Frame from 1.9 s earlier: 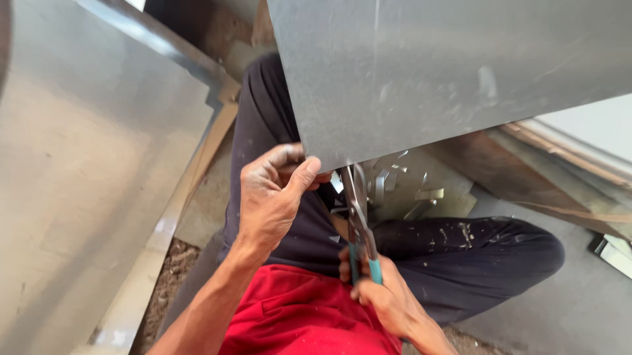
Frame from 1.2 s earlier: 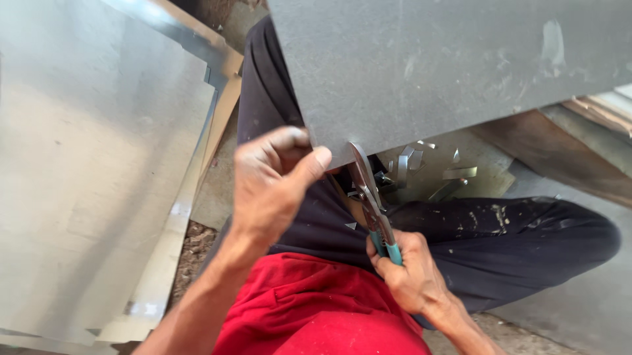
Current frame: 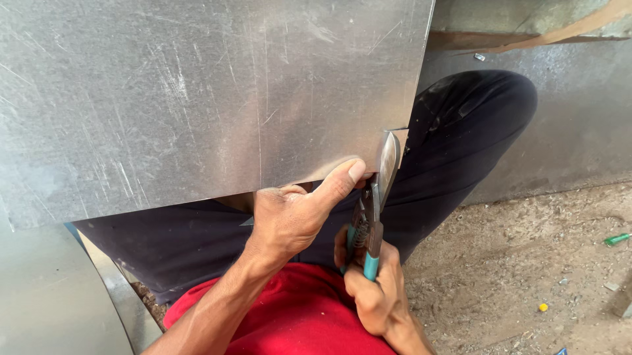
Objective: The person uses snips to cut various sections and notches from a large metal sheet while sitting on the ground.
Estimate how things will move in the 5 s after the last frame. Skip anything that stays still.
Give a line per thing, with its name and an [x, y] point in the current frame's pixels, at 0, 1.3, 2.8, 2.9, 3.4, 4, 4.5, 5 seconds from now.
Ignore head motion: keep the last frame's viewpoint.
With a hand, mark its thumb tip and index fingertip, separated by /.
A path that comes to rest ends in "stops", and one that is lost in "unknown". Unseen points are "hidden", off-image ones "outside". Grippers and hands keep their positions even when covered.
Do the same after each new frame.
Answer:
tin snips with teal handles: [371, 212] [400, 215] [278, 236] [257, 248] [283, 238] [393, 232] [320, 249] [338, 228]
shiny curved metal sheet: [207, 99] [275, 57] [74, 108] [62, 121] [84, 122] [121, 81] [249, 45] [236, 67]
left hand: [350, 174]/[347, 169] [404, 152]/[410, 141] [137, 283]/[117, 232] [122, 292]/[96, 240] [142, 302]/[136, 245] [286, 291]/[237, 214] [178, 226]/[175, 211] [192, 244]/[173, 247]
right hand: [355, 275]/[341, 255] [376, 271]/[362, 240] [330, 295]/[284, 249] [307, 304]/[259, 258] [328, 286]/[324, 268] [400, 289]/[384, 281] [352, 316]/[332, 274] [378, 290]/[357, 257]

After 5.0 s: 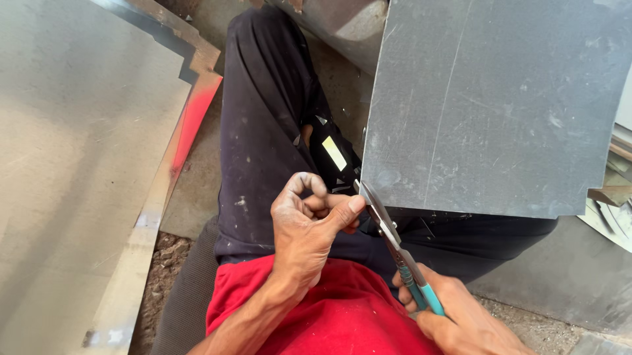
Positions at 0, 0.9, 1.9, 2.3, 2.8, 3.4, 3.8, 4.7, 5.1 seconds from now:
tin snips with teal handles: [400, 251] [451, 249] [324, 233] [359, 229] [372, 184] [355, 208] [329, 190] [399, 237] [440, 266]
shiny curved metal sheet: [499, 108] [442, 57] [79, 133] stops
matte light grey curved metal sheet: [625, 99] [625, 99] [625, 99] [625, 99] outside [413, 18] [393, 60] [459, 38] [557, 89]
left hand: [355, 198]/[324, 193] [396, 189]/[381, 190] outside outside outside [225, 162]/[227, 146] [226, 188]/[184, 171] outside/[229, 32] [460, 244]/[451, 266]
right hand: [423, 314]/[403, 282] [443, 286]/[426, 269] [342, 271]/[330, 269] [372, 277]/[355, 261] [377, 237]/[365, 228] [375, 243]/[355, 226] [364, 236]/[325, 203] [400, 287]/[390, 275] [417, 313]/[414, 313]

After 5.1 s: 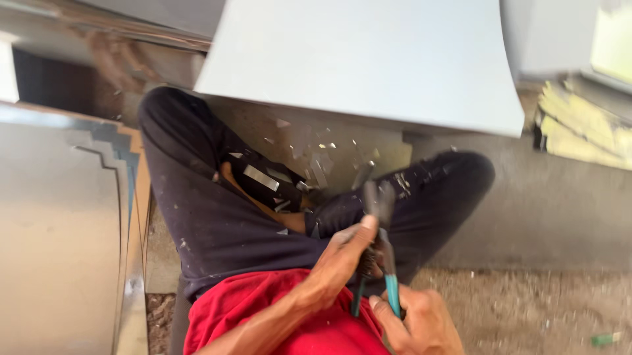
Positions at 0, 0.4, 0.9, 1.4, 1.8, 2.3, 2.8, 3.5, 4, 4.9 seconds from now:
tin snips with teal handles: [379, 251] [385, 296] [387, 293] [366, 245] [388, 242] [377, 231] [400, 245] [430, 234] [436, 228] [344, 234]
matte light grey curved metal sheet: [360, 59] [360, 59] [360, 59] [360, 59] [399, 68] [403, 83] [383, 81] [361, 97] [354, 100] [278, 90]
left hand: [373, 225]/[383, 248] [368, 269]/[373, 291] [372, 266]/[377, 291] [266, 118]/[282, 130] [329, 159]/[334, 153] [331, 161]/[337, 152] [327, 110]/[326, 147] [437, 158]/[440, 159] [440, 157]/[441, 154] [261, 191]/[266, 190]
right hand: [380, 306]/[382, 307] [414, 286]/[404, 273] [397, 272]/[378, 271] [373, 305]/[359, 292] [376, 300]/[368, 259] [364, 281]/[357, 262] [390, 298]/[377, 262] [396, 273]/[395, 248] [400, 271]/[393, 261] [366, 292]/[340, 236]

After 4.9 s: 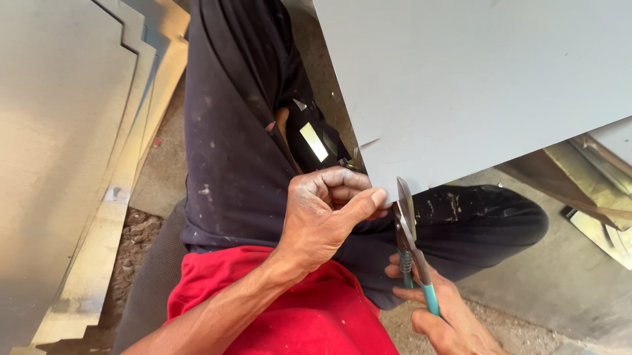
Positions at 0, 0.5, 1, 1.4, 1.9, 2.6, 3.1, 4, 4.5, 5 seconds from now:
tin snips with teal handles: [411, 248] [420, 252] [439, 262] [443, 255] [429, 281] [472, 270] [484, 263] [457, 284] [478, 260] [452, 277]
matte light grey curved metal sheet: [464, 79] [463, 84] [479, 92] [489, 94] [507, 76] [506, 116] [496, 115] [463, 67] [464, 80] [457, 69]
small rectangular metal offcut: hidden hidden [399, 207] [402, 217] [389, 189] hidden hidden [418, 228] stops
left hand: [378, 192]/[378, 189] [381, 194]/[380, 195] [406, 217]/[400, 216] [407, 228]/[400, 227] [412, 204]/[419, 169] [526, 234]/[521, 227] [532, 229]/[527, 221] [538, 218]/[524, 197] [534, 215]/[519, 209] [561, 237]/[539, 212]
right hand: [424, 321]/[401, 245] [424, 303]/[421, 292] [444, 314]/[430, 290] [459, 309]/[456, 300] [418, 323]/[411, 313] [435, 302]/[432, 257] [441, 293]/[432, 281] [423, 334]/[423, 276] [444, 309]/[437, 276] [425, 315]/[415, 300]

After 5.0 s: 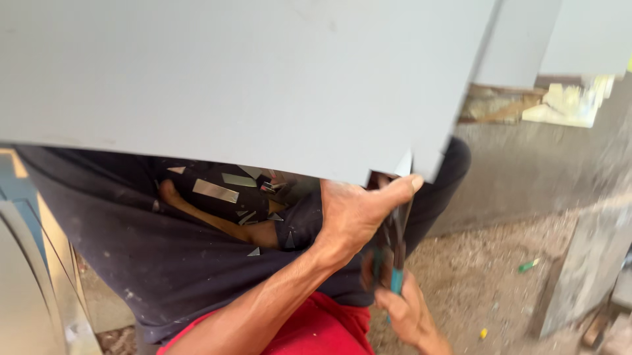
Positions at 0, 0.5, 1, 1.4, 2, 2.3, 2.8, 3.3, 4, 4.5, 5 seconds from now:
tin snips with teal handles: [392, 242] [394, 240] [377, 227] [370, 217] [330, 219] [308, 220] [232, 225] [256, 218] [349, 232] stops
matte light grey curved metal sheet: [247, 81] [238, 87] [246, 101] [236, 79] [236, 79] [206, 18] [173, 70] [212, 80] [250, 123] [240, 125] [197, 92]
left hand: [418, 177]/[398, 161] [292, 198]/[291, 183] [294, 218]/[273, 196] [254, 207]/[247, 195] [195, 196]/[190, 169] [32, 185]/[56, 170] [106, 214]/[107, 183] [122, 194]/[127, 187] [344, 185]/[344, 180] [338, 187]/[338, 181] [344, 196]/[344, 181]
right hand: [382, 290]/[371, 280] [417, 283]/[397, 266] [419, 276]/[398, 256] [413, 250]/[409, 245] unknown

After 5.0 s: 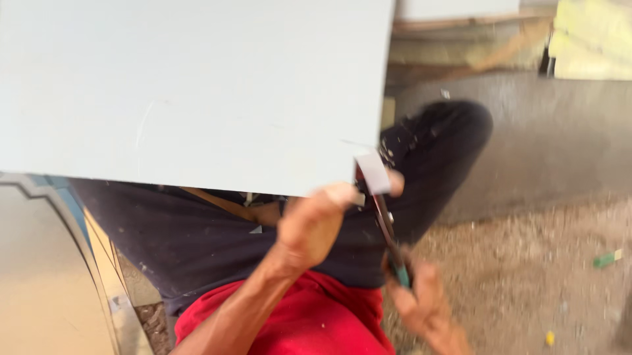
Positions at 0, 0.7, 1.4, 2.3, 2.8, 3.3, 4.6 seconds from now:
tin snips with teal handles: [385, 227] [415, 224] [422, 227] [304, 231] [276, 241] [363, 242] [335, 250]
matte light grey curved metal sheet: [193, 91] [274, 4] [322, 84] [143, 92] [122, 118] [201, 100] [298, 92]
left hand: [367, 198]/[369, 180] [261, 153]/[282, 144] [423, 177]/[423, 168] [166, 237]/[121, 187] [153, 257]/[116, 205] [274, 230]/[273, 204] [226, 232]/[211, 222]
right hand: [401, 270]/[400, 257] [391, 267]/[383, 254] [402, 282]/[393, 269] [350, 282]/[307, 249] [323, 287]/[294, 257] [374, 291]/[361, 279] [370, 312]/[354, 272]

